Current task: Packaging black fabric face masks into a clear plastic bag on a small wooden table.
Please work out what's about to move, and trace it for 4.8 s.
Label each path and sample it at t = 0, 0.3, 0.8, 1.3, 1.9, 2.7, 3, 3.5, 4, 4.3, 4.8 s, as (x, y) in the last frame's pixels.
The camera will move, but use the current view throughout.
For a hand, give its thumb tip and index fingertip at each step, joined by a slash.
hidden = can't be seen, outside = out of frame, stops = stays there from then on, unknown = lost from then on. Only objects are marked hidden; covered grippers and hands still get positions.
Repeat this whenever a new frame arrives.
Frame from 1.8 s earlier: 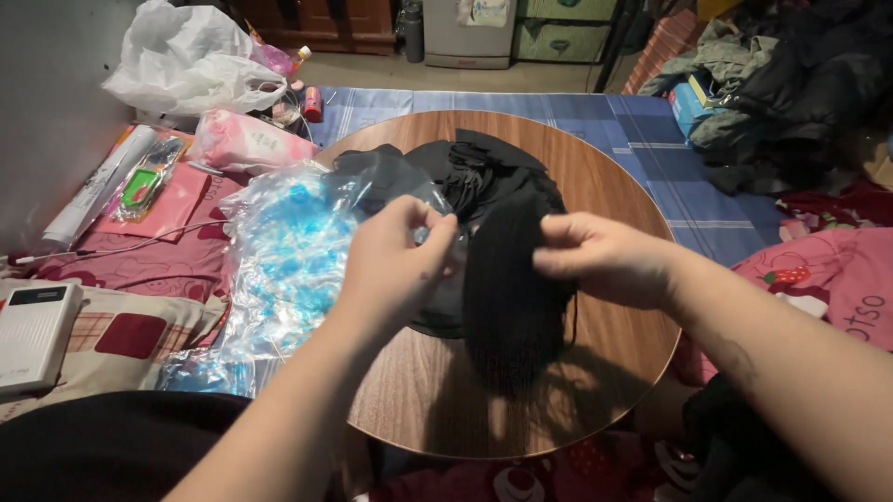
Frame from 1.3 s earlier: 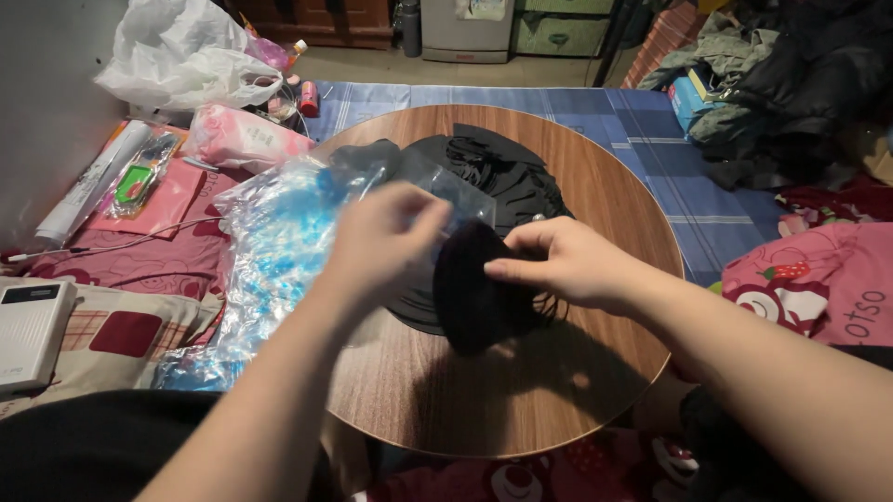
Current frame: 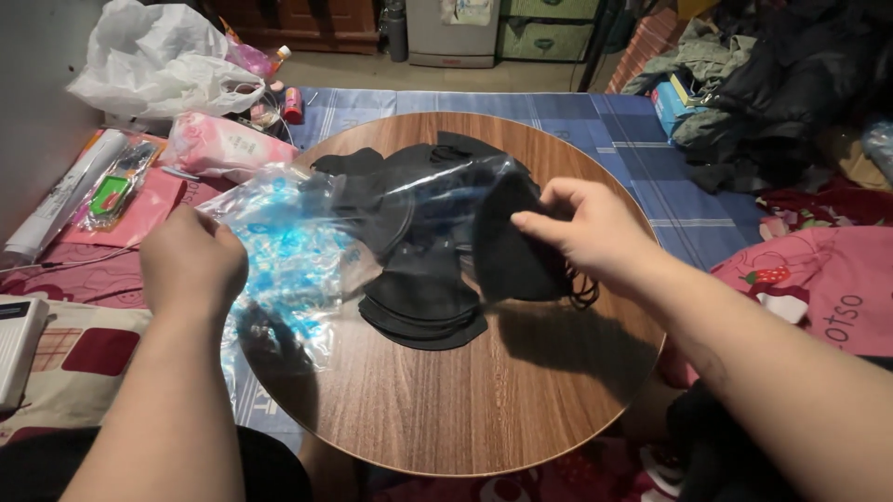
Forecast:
stack of black face masks: (520, 244) (558, 208) (518, 208) (472, 291) (499, 265) (511, 342) (510, 343) (515, 324) (516, 289) (523, 280) (518, 274)
clear plastic bag with blue print: (440, 202) (502, 158) (470, 169) (426, 257) (314, 114) (429, 226) (448, 226) (450, 225) (453, 211) (457, 229) (447, 233)
left hand: (216, 233)/(216, 238) (209, 242)/(207, 244) (242, 212)/(235, 227) (359, 242)/(382, 252) (302, 132)/(304, 110) (450, 241)/(458, 241) (459, 250)/(473, 255) (463, 248)/(478, 249) (468, 242)/(484, 232) (478, 253)/(488, 237) (480, 260)/(481, 235)
right hand: (517, 219)/(545, 228) (567, 175)/(598, 185) (537, 229)/(530, 212) (488, 294)/(483, 287) (520, 278)/(518, 265) (499, 306)/(507, 307) (500, 307)/(477, 277) (517, 288)/(495, 258) (510, 258)/(505, 268) (512, 244)/(510, 259) (508, 253)/(507, 251)

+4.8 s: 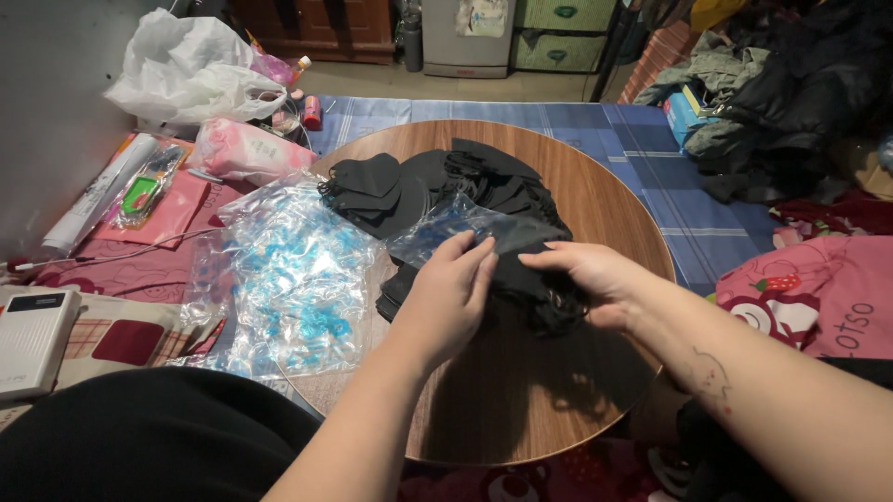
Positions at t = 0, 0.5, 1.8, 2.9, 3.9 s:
stack of black face masks: (527, 276) (525, 278) (492, 280) (496, 286) (490, 226)
clear plastic bag with blue print: (460, 234) (460, 247) (509, 273) (506, 277) (482, 208)
left hand: (491, 261)/(493, 237) (510, 260)/(509, 241) (436, 240)/(416, 251) (497, 250)/(482, 257) (455, 233)/(463, 239)
right hand: (518, 255)/(518, 254) (518, 248)/(523, 254) (492, 281)/(492, 233) (506, 264)/(511, 242) (509, 247)/(523, 244)

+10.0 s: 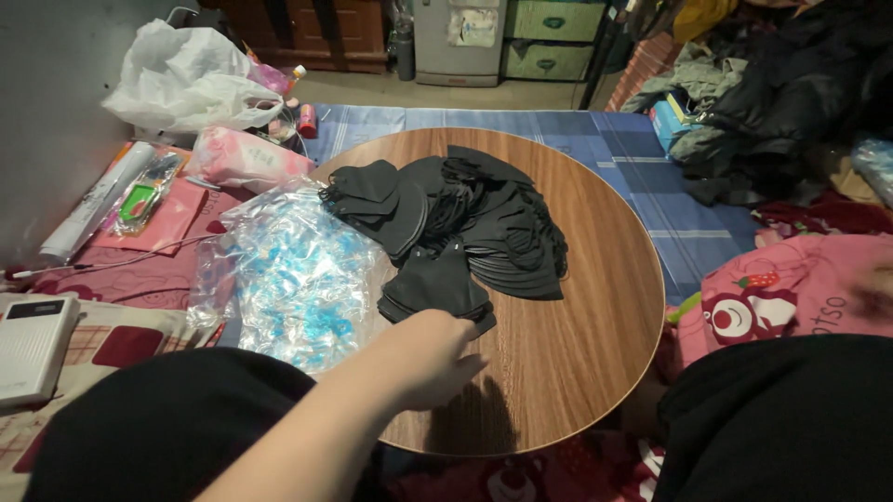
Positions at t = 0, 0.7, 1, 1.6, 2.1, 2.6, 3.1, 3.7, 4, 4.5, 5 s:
single black face mask: hidden hidden hidden (536, 274) (484, 252) (461, 277) (462, 274) (466, 267) (459, 261) (466, 279) (466, 282)
single black face mask: hidden hidden hidden hidden hidden hidden hidden (526, 270) (566, 233) (473, 226) (472, 250)
left hand: (484, 359)/(452, 363) (512, 373)/(493, 371) (523, 379)/(497, 371) (491, 343)/(478, 341) (457, 249)/(481, 264) (449, 245)/(449, 259) (440, 254)/(438, 265) (450, 229)/(451, 240) (429, 236)/(438, 244) (435, 218)/(445, 225) (426, 211)/(441, 226)
right hand: (811, 259)/(814, 280) (582, 276)/(573, 277) (576, 293)/(548, 287) (585, 269)/(579, 251) (521, 299)/(515, 273) (496, 303)/(502, 298) (548, 286)/(564, 273) (545, 263)/(547, 273) (602, 221)/(598, 226) (512, 249)/(518, 255) (487, 299)/(490, 303)

